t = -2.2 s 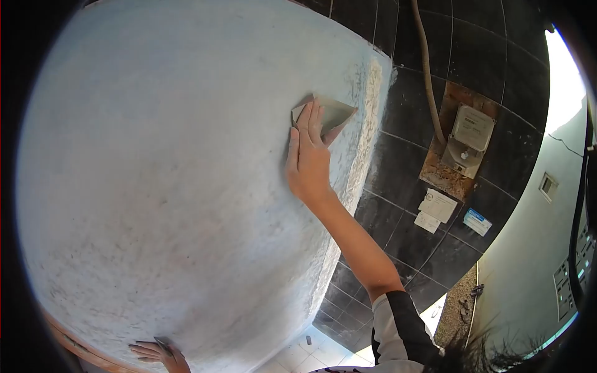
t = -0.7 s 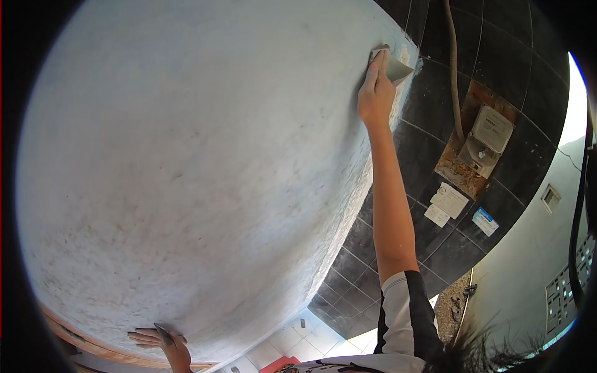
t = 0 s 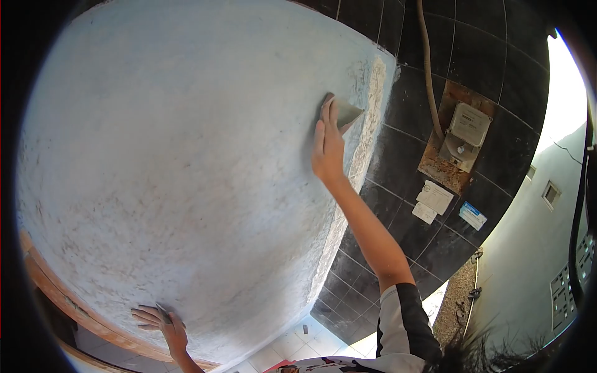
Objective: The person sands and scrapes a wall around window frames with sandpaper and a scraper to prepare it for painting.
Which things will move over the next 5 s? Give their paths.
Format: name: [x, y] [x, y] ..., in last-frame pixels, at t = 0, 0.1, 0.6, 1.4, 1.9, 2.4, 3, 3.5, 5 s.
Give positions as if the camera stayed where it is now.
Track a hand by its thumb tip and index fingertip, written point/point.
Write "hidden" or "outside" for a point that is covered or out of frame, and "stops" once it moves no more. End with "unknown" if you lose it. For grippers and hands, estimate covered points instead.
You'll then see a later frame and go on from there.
folded sandpaper sheet: [343, 113] [331, 134] [352, 84] [332, 195] [311, 296] [306, 288] [303, 288] [300, 296] [244, 280]
wooden-handled metal scraper: [165, 314] [165, 314] [165, 321] [198, 342] [263, 337] [277, 301] [294, 299] [298, 307] [418, 218]
left hand: [176, 319]/[178, 318] [175, 319]/[177, 318] [174, 316]/[177, 315] [191, 332]/[173, 317] [270, 328]/[280, 324] [279, 305]/[281, 306] [283, 299]/[284, 303] [299, 311]/[300, 319] [245, 289]/[208, 281]
right hand: [321, 120]/[330, 99] [305, 142]/[317, 120] [334, 90]/[341, 73] [319, 210]/[320, 191] [330, 291]/[316, 291] [321, 290]/[307, 286] [314, 289]/[303, 287] [313, 295]/[301, 298] [414, 236]/[418, 237]

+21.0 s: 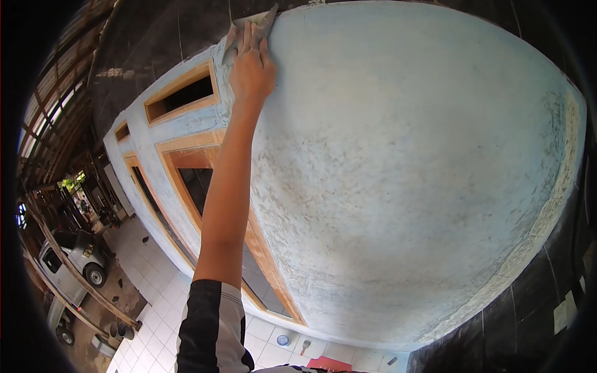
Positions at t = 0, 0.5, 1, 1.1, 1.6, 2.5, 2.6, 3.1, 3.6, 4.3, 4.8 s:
folded sandpaper sheet: [252, 30] [289, 108] [238, 48] [252, 57] [235, 156] [325, 319] [330, 320] [323, 319] [323, 313] [483, 69] [453, 36]
wooden-handled metal scraper: hidden hidden hidden hidden hidden [338, 318] [319, 315] [302, 319] [299, 309] [265, 270] [203, 36]
left hand: [264, 43]/[254, 26] [297, 131]/[289, 103] [263, 39]/[258, 18] [270, 70]/[257, 48] [253, 165]/[237, 145] [311, 316]/[328, 318] [310, 318]/[330, 318] [310, 316]/[322, 318] [310, 307]/[321, 306] [273, 267]/[282, 265] [192, 49]/[187, 29]

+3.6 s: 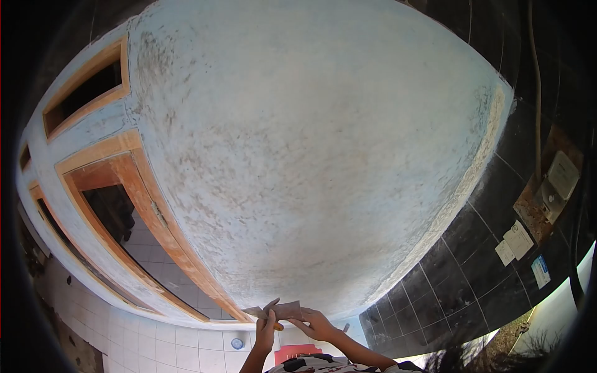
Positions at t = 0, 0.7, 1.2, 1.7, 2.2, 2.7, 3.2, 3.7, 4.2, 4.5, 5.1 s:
folded sandpaper sheet: [287, 311] [432, 66] [415, 35] [403, 36] [351, 40] [397, 32] [439, 31] [416, 33] [396, 43] [449, 42] [421, 46]
wooden-handled metal scraper: [261, 315] [212, 289] [128, 1] outside [128, 1] [127, 3] [126, 4] [127, 3] [128, 0] outside [123, 9]
left hand: [271, 309]/[280, 305] [220, 282]/[227, 276] [110, 19]/outside [128, 3]/outside [126, 2]/outside outside [126, 0]/outside [127, 4]/outside unknown
right hand: [290, 322]/[287, 314] [425, 72]/[434, 59] [405, 38]/[420, 23] [390, 42]/[407, 26] [349, 46]/[358, 24] [390, 44]/[398, 27] [430, 39]/[441, 32] [404, 38]/[416, 22] [378, 55]/[391, 33] [434, 48]/[444, 40] [404, 56]/[420, 39]

